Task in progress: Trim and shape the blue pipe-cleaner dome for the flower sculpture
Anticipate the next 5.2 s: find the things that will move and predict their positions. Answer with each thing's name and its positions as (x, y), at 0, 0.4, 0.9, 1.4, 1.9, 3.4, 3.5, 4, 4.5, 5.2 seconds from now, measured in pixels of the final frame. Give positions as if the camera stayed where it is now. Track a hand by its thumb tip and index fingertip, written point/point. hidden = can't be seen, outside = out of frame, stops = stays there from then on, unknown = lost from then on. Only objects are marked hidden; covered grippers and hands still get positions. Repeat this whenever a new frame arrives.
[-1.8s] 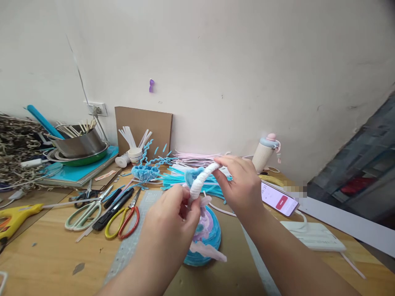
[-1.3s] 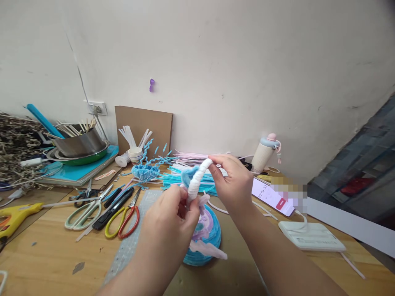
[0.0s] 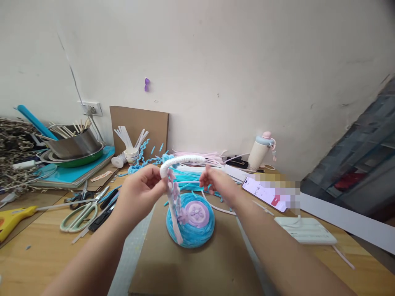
left hand: (171, 180)/(167, 181) (186, 167)/(187, 170) (153, 176)/(154, 167) (164, 231)/(164, 209) (184, 161)/(192, 158) (180, 157)/(183, 163) (179, 158)/(182, 163) (182, 157)/(185, 164) (185, 158)/(182, 166) (182, 156)/(184, 163)
right hand: (206, 165)/(202, 183) (208, 207)/(203, 212) (206, 196)/(204, 193) (214, 223)/(215, 210) (204, 160)/(190, 181) (192, 161)/(182, 173) (190, 164)/(177, 173) (191, 167)/(186, 185) (194, 168)/(193, 186) (192, 165)/(191, 186)

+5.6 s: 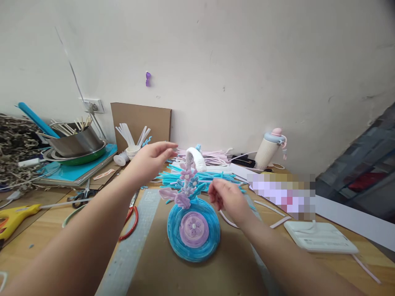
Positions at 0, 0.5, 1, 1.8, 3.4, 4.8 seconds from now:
flower sculpture with round blue base and white arched stem: (193, 220) (193, 221) (200, 221) (202, 226) (216, 240) (203, 227)
left hand: (175, 152)/(177, 150) (166, 235)/(172, 208) (170, 272)/(170, 235) (186, 169)/(187, 175) (207, 233)/(200, 235) unknown
right hand: (215, 179)/(209, 196) (216, 250)/(212, 209) (229, 226)/(219, 201) (235, 195)/(228, 190) (262, 170)/(245, 185) (253, 179)/(248, 184)

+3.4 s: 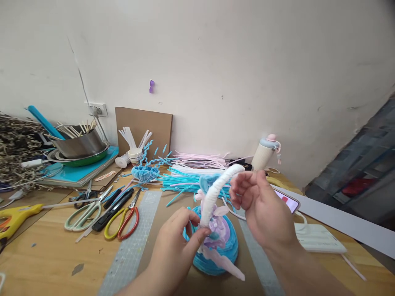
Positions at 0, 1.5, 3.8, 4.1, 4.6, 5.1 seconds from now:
flower sculpture with round blue base and white arched stem: (214, 232) (202, 223) (252, 219) (239, 218) (231, 219) (217, 221)
right hand: (254, 170)/(239, 184) (248, 180)/(243, 184) (240, 182)/(236, 196) (237, 184)/(233, 187) (238, 183)/(229, 186) (233, 178)/(232, 189)

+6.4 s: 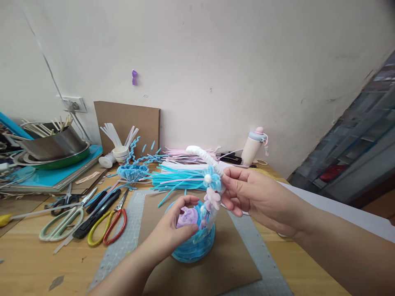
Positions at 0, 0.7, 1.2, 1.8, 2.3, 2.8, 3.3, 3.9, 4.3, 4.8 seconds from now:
flower sculpture with round blue base and white arched stem: (199, 224) (195, 224) (197, 227) (200, 226) (204, 229) (203, 229) (204, 230) (206, 231) (207, 230) (209, 229)
left hand: (198, 226)/(198, 202) (191, 167)/(198, 156) (193, 164)/(206, 160) (194, 164)/(208, 157) (231, 173)/(221, 183) unknown
right hand: (219, 176)/(219, 189) (215, 169)/(219, 179) (222, 171)/(236, 177) (233, 184)/(237, 187) (222, 202)/(219, 200) (224, 204)/(221, 201) (230, 204)/(225, 201) (233, 203)/(228, 202) (233, 204)/(227, 204) (237, 201)/(229, 195)

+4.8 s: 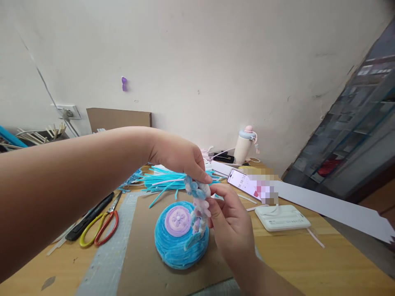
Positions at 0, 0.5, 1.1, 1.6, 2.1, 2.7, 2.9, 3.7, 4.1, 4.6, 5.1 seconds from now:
blue pipe-cleaner dome with curly tendrils: (134, 177) (134, 177) (134, 177) (134, 177) (134, 177) (124, 175) (118, 168) (92, 181) (142, 193) (154, 190) (157, 190)
left hand: (207, 187)/(200, 195) (210, 184)/(199, 194) (206, 166)/(199, 178) (160, 154)/(173, 164) unknown
right hand: (208, 198)/(203, 193) (202, 188)/(201, 190) (205, 186)/(202, 188) (220, 195)/(219, 187) (225, 220)/(215, 219) (220, 209)/(215, 208) (220, 209)/(215, 208) (217, 211)/(214, 210) stops

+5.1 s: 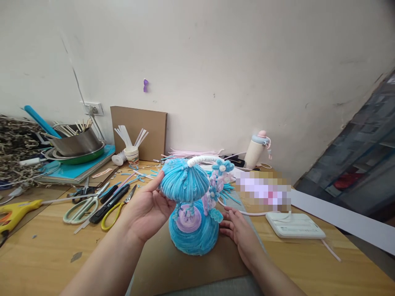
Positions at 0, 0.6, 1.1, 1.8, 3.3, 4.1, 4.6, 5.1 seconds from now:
flower sculpture with round blue base and white arched stem: (197, 222) (197, 222) (198, 221) (198, 222) (197, 222) (197, 219) (195, 217) (189, 199)
blue pipe-cleaner dome with curly tendrils: (185, 180) (186, 180) (184, 179) (188, 181) (188, 180) (159, 172) (132, 168) (113, 166)
left hand: (163, 174)/(169, 173) (166, 175)/(170, 175) (163, 174)/(168, 172) (167, 176)/(173, 176) (167, 174)/(174, 171) (137, 173)/(143, 168) (108, 170)/(118, 165) (81, 164)/(98, 157)
right hand: (228, 208)/(225, 209) (229, 208)/(225, 209) (228, 208)/(225, 209) (228, 208)/(225, 209) (228, 208)/(225, 209) (228, 208)/(224, 208) (205, 256)/(210, 217) (198, 227)/(207, 198)

